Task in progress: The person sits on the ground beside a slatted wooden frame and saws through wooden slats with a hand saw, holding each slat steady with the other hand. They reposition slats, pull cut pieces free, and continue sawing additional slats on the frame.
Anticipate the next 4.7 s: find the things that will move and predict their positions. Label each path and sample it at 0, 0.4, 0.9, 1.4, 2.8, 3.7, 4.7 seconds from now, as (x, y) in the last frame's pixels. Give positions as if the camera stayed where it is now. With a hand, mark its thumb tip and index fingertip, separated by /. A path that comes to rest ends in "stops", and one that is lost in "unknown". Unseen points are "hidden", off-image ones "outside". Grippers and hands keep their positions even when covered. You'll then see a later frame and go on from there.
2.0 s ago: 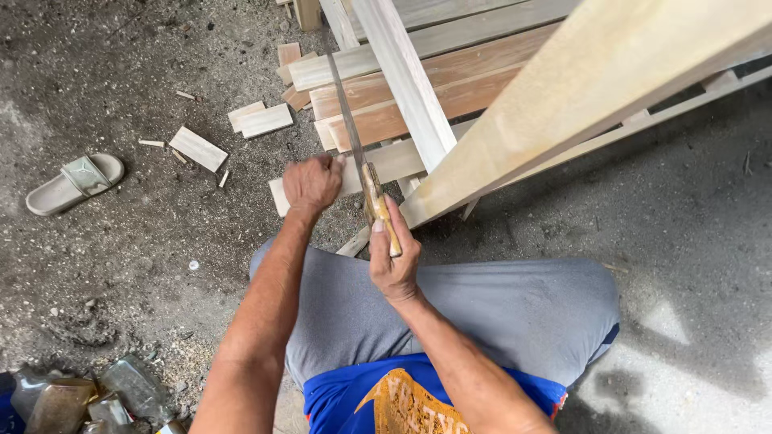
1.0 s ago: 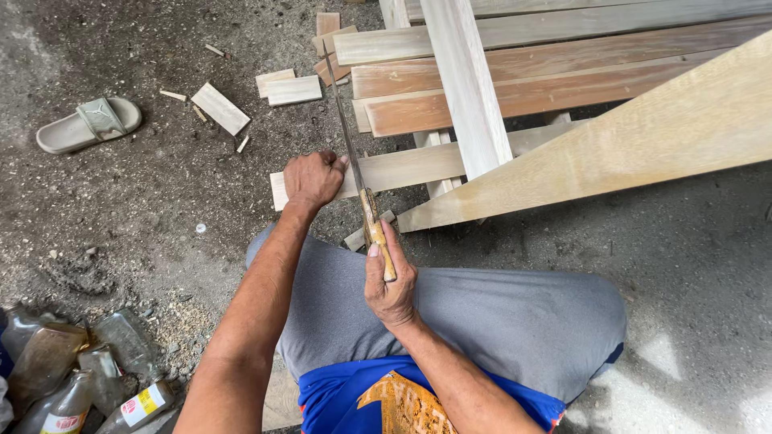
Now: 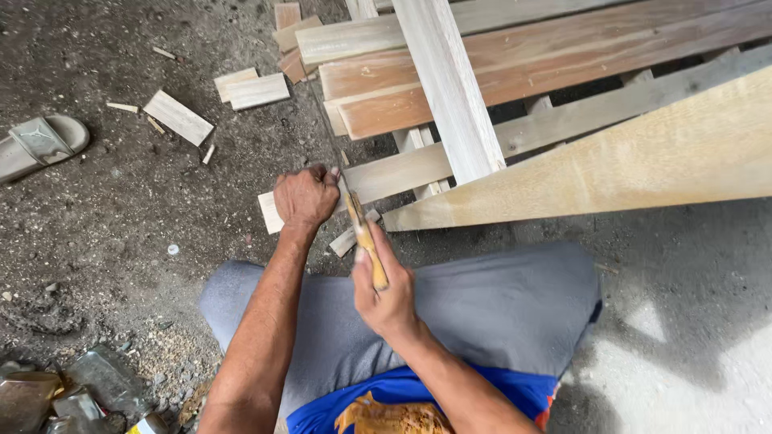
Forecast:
hand saw with wooden handle: (345, 187) (359, 200) (381, 249) (360, 210) (383, 259) (348, 178) (371, 153)
right hand: (365, 264)/(373, 230) (383, 277)/(390, 242) (401, 304)/(408, 263) (378, 266)/(385, 230) (397, 309)/(404, 272) (365, 245)/(370, 218) (403, 241)/(411, 197)

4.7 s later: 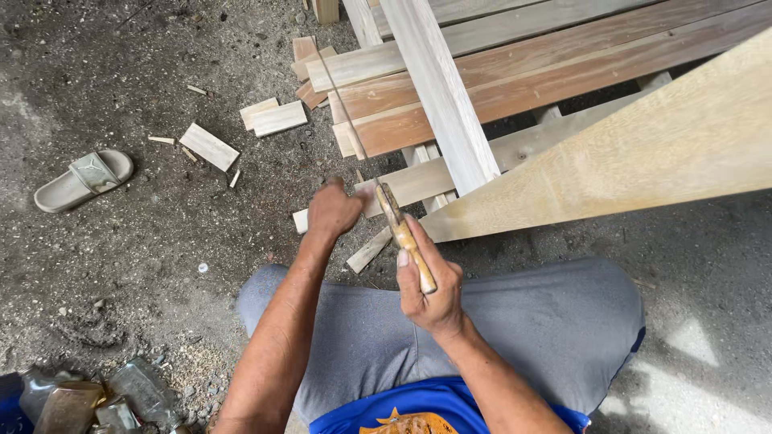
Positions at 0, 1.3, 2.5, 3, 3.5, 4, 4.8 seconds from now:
hand saw with wooden handle: (373, 176) (420, 216) (685, 137) (607, 111) (580, 101) (556, 90) (596, 80)
long pale wooden slat: (425, 180) (620, 114) (708, 104) (653, 108) (647, 112) (651, 114) (674, 97)
short pale wood offcut: (304, 221) (327, 226) stops
left hand: (364, 185)/(343, 184) (421, 169)/(410, 172) (526, 176)/(499, 141) (492, 172)/(483, 147) (512, 176)/(493, 151) (535, 159)/(493, 148) (547, 116)/(505, 138)
right hand: (406, 258)/(413, 216) (489, 275)/(478, 231) (689, 228)/(702, 199) (621, 179)/(634, 147) (601, 170)/(614, 137) (584, 157)/(593, 123) (625, 146)/(634, 111)

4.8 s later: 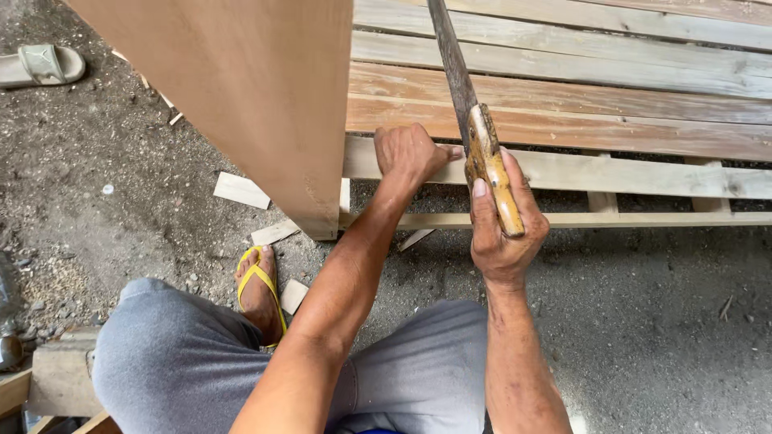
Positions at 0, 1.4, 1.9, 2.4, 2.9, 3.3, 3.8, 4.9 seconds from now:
hand saw with wooden handle: (468, 111) outside outside outside outside outside outside outside
long pale wooden slat: (579, 172) (613, 201) (500, 187) (500, 187) (500, 187) (500, 187) (500, 187) outside
left hand: (463, 153)/(421, 161) (615, 231)/(591, 181) (646, 248)/(628, 212) outside outside outside outside outside
right hand: (482, 187)/(499, 156) outside outside outside outside outside outside outside

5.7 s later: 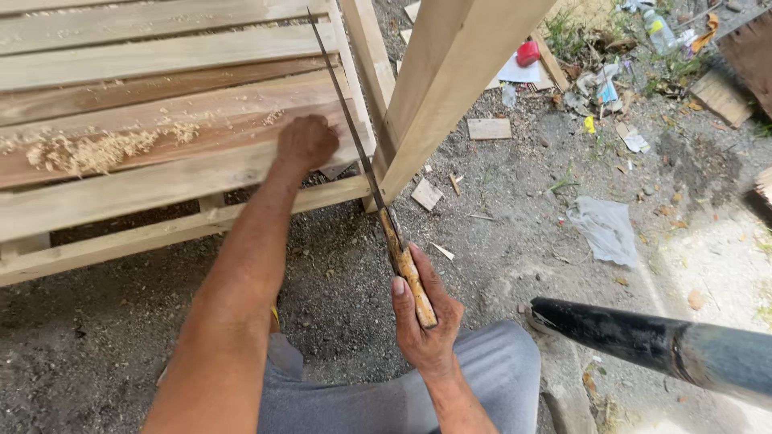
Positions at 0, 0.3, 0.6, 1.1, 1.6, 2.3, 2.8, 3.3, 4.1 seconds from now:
hand saw with wooden handle: (374, 190) (372, 193) (373, 197) (391, 201) (396, 218) (393, 212) (390, 213) (389, 211) (404, 220)
long pale wooden slat: (163, 184) (165, 186) (167, 191) (179, 190) (184, 188) (167, 193) (158, 194) (171, 191) (152, 188)
left hand: (335, 130)/(322, 147) (327, 134)/(325, 145) (328, 136)/(320, 143) (330, 143)/(323, 151) (344, 127)/(322, 151) (354, 129)/(333, 156) (357, 129)/(333, 156) (358, 125)/(335, 154) (360, 112)/(331, 141)
right hand: (399, 280)/(413, 246) (397, 284)/(411, 250) (397, 287)/(411, 253) (410, 288)/(423, 258) (415, 303)/(427, 272) (412, 293)/(424, 263) (409, 294)/(421, 265) (410, 294)/(422, 266) (428, 305)/(441, 270)

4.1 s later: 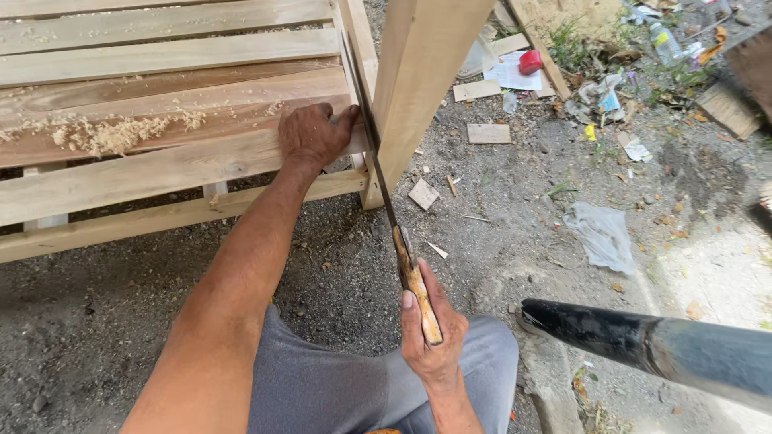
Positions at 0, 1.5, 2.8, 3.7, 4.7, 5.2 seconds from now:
hand saw with wooden handle: (388, 205) (378, 154) (382, 215) (389, 259) (377, 173) (388, 255)
long pale wooden slat: (163, 170) (170, 174) (147, 176) (134, 180) (112, 185) (137, 179)
left hand: (358, 108)/(331, 136) (360, 119)/(328, 145) (353, 117)/(323, 143) (354, 113)/(323, 141) (362, 125)/(333, 151) (359, 121)/(329, 150)
right hand: (407, 285)/(421, 253) (400, 262)/(410, 235) (400, 305)/(417, 272) (407, 318)/(420, 283) (395, 272)/(406, 244) (411, 344)/(427, 311)

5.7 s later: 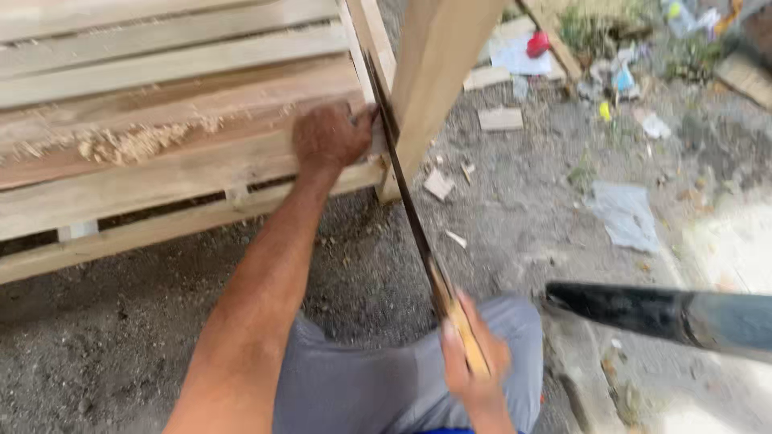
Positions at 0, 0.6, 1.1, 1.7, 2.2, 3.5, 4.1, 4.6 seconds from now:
hand saw with wooden handle: (416, 229) (414, 167) (412, 190) (367, 182) (245, 163) outside (17, 162) (17, 162)
long pale wooden slat: (163, 175) (166, 180) (184, 186) (161, 190) (148, 193) (35, 234) outside outside
long reddish-brown wooden slat: (163, 139) (163, 139) (163, 139) (163, 139) (163, 139) (163, 139) outside outside
left hand: (373, 113)/(348, 137) (371, 102)/(341, 133) (347, 132)/(332, 131) (320, 154)/(288, 138) (180, 179)/(135, 163) (117, 185)/(111, 181) (196, 162)/(166, 135) (131, 176)/(85, 155)
right hand: (447, 311)/(458, 280) (433, 265)/(441, 240) (444, 287)/(458, 256) (406, 266)/(421, 232) (340, 237)/(344, 205) (245, 226)/(213, 197) (254, 162)/(236, 111) (256, 152)/(240, 108)

